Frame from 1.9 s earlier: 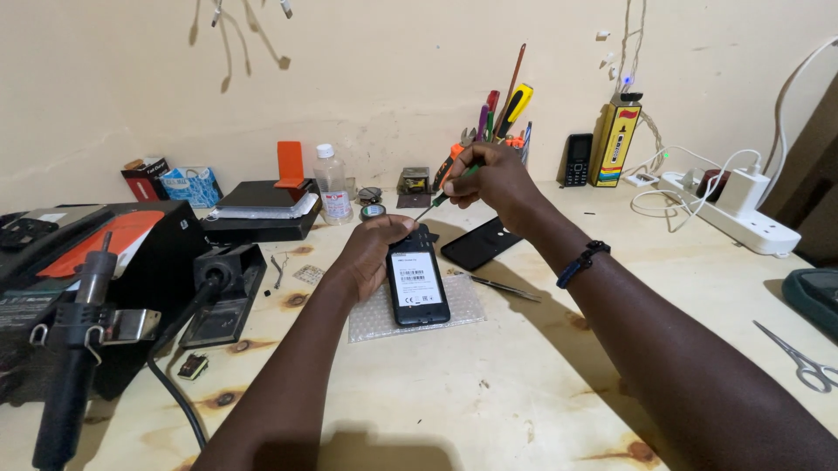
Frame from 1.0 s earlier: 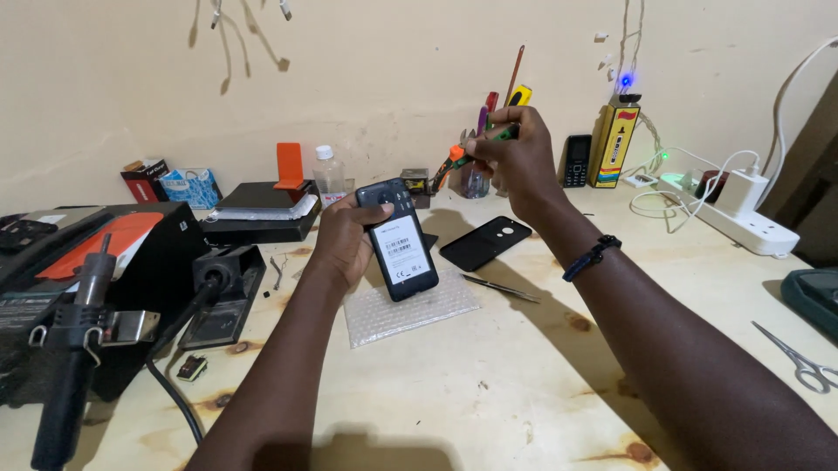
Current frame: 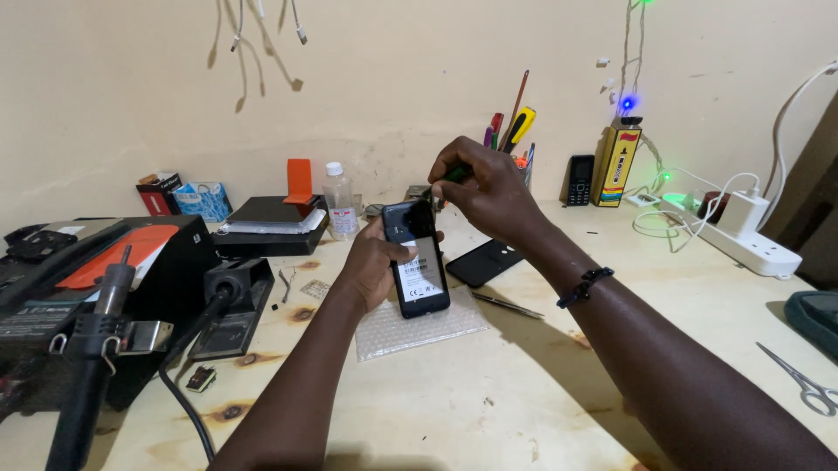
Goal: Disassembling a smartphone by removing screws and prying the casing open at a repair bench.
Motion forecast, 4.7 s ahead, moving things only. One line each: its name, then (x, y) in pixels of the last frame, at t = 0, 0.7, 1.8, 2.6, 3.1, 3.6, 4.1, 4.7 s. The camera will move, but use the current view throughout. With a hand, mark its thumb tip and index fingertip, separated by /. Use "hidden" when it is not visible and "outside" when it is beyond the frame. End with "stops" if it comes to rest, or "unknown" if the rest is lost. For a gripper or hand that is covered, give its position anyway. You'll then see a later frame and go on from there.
black smartphone: (415, 259) (418, 261) (421, 265) (425, 270) (427, 279) (426, 278) (428, 275) (420, 264)
green-handled screwdriver: (449, 179) (449, 182) (447, 186) (451, 185) (447, 194) (445, 191) (456, 182) (489, 218)
left hand: (425, 252)/(420, 203) (424, 253)/(417, 212) (429, 260)/(424, 215) (423, 258)/(431, 214) (416, 265)/(430, 224) (413, 266)/(425, 230) (422, 260)/(440, 218) (412, 256)/(436, 203)
right hand: (432, 190)/(433, 176) (426, 190)/(425, 179) (427, 193)/(426, 181) (441, 180)/(433, 174) (441, 185)/(440, 184) (437, 197)/(433, 187) (448, 186)/(443, 165) (488, 214)/(489, 205)

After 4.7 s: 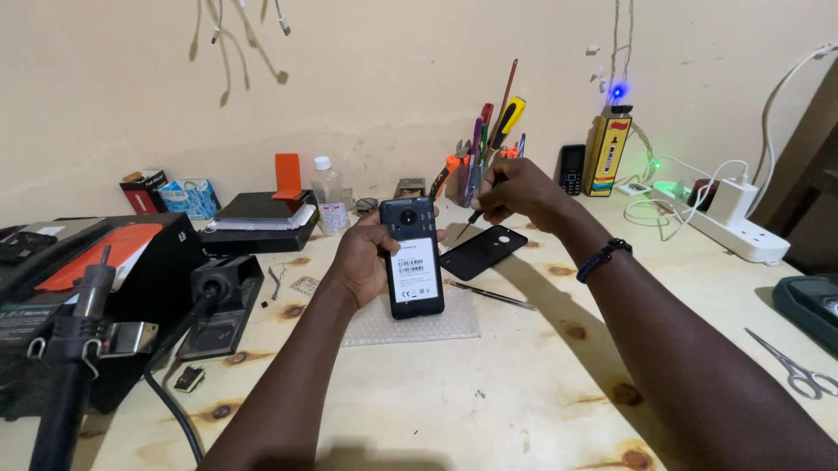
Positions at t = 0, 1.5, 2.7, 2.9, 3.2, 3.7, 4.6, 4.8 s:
black smartphone: (411, 258) (421, 270) stops
green-handled screwdriver: (481, 209) (452, 193) (449, 188) (449, 188) (449, 188) (447, 190) (429, 188) (432, 186)
left hand: (402, 250)/(426, 195) (423, 258)/(420, 206) (420, 258)/(421, 223) (420, 256)/(423, 223) (420, 258)/(423, 224) stops
right hand: (479, 206)/(480, 197) (447, 197)/(450, 184) (435, 197)/(441, 183) (434, 197)/(440, 184) (433, 198)/(440, 186) (432, 200)/(438, 186) (419, 202)/(418, 187) (421, 194)/(421, 184)

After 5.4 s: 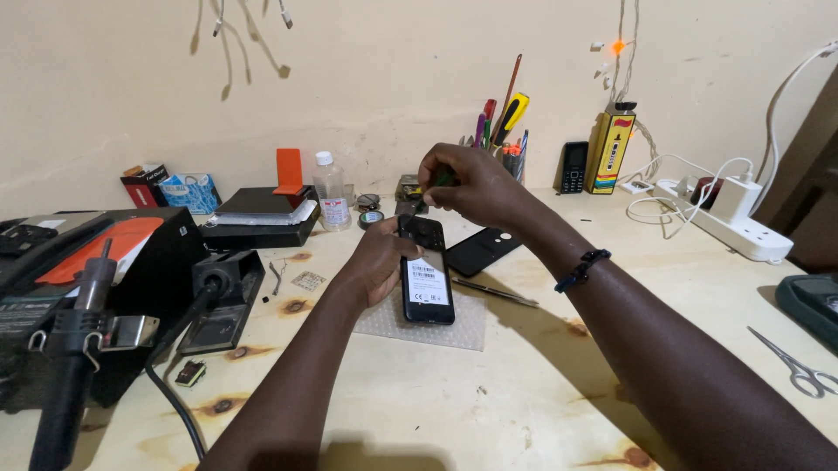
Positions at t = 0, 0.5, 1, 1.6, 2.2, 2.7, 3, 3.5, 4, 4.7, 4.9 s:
right hand: (427, 196)/(422, 183) (435, 193)/(433, 178) (428, 194)/(427, 181) (427, 195)/(425, 182) (427, 197)/(426, 185) (426, 187)/(426, 179) (429, 184)/(422, 182) (426, 180)/(427, 179) (432, 177)/(432, 181) (428, 193)/(421, 176) (427, 189)/(425, 179)

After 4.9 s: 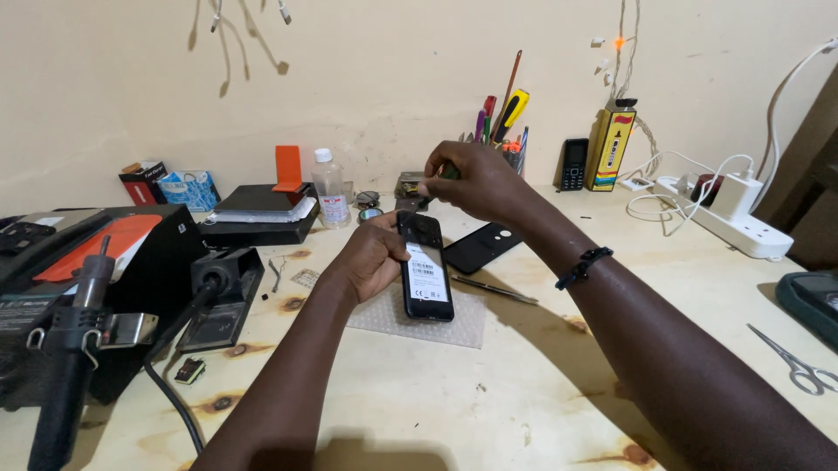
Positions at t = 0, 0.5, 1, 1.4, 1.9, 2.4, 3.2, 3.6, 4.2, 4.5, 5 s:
black smartphone: (424, 266) (418, 259) (413, 248) (417, 251) (415, 245) (420, 237) (346, 232) (362, 229) (382, 232) (380, 223) (388, 213)
green-handled screwdriver: (441, 178) (450, 161) (536, 164) (552, 230) (525, 242) stops
flat black phone battery: hidden hidden hidden hidden hidden hidden (409, 247) (403, 247) (391, 248) (389, 251) (396, 241)
left hand: (410, 260)/(423, 217) (404, 222)/(409, 205) (398, 210)/(406, 186) (399, 210)/(404, 189) (397, 208)/(400, 187) (402, 202)/(417, 194) (331, 197)/(359, 206) (322, 192)/(382, 196) (336, 196)/(400, 200) (329, 187)/(403, 190) (339, 171)/(416, 176)
right hand: (428, 186)/(426, 176) (451, 163)/(445, 156) (540, 166)/(547, 164) (553, 237)/(561, 237) (429, 246)/(424, 241) (431, 252)/(423, 233) (440, 248)/(437, 243) (407, 249)/(408, 240) (400, 278)/(385, 251) (397, 288)/(378, 258) (402, 279)/(384, 248)

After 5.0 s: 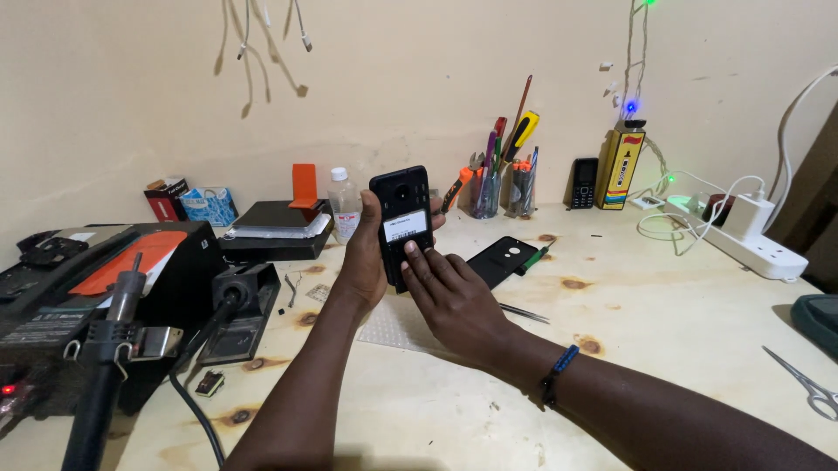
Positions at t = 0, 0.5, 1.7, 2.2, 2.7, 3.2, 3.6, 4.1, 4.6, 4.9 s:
black smartphone: (403, 229) (410, 234) (400, 242) (408, 244) (422, 249) (422, 252) (412, 244) (418, 242) (430, 241) (428, 243)
black phone back cover: (500, 260) (500, 260) (491, 264) (493, 269) (468, 250) (443, 250) (436, 242) stops
left hand: (358, 190)/(430, 194) (371, 202)/(431, 204) (419, 259)/(417, 234) (447, 265)/(407, 228) (478, 241)/(445, 242) (471, 243)/(454, 253) (457, 232)/(443, 232) (461, 233)/(432, 226) (463, 227)/(444, 228) (463, 232)/(445, 238)
right hand: (415, 294)/(398, 263) (417, 288)/(407, 260) (534, 252)/(535, 254) (514, 259)/(526, 263) (489, 232)/(493, 237) (458, 242)/(445, 248) (453, 252)/(435, 239) (443, 263)/(443, 223) (436, 263)/(438, 225) (435, 266)/(434, 233)

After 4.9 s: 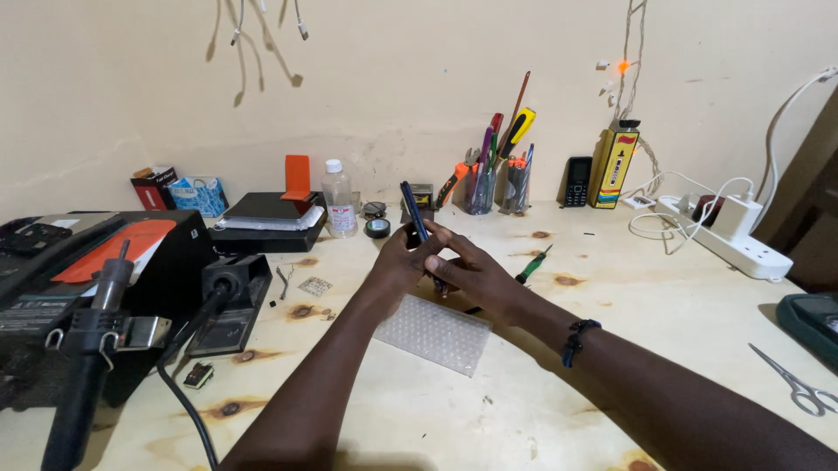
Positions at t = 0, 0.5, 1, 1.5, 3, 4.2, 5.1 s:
black smartphone: (422, 237) (422, 228) (415, 238) (427, 218) (459, 208) (418, 232) (413, 254)
left hand: (457, 226)/(438, 232) (395, 209)/(390, 205) (368, 196)/(376, 188) (407, 219)/(408, 206) (440, 263)/(437, 251) (389, 193)/(399, 196) (426, 208)/(437, 231)
right hand: (428, 260)/(428, 226) (450, 262)/(443, 232) (441, 271)/(439, 245) (449, 258)/(453, 243) (457, 253)/(463, 237) (438, 259)/(434, 243) (413, 278)/(414, 270)

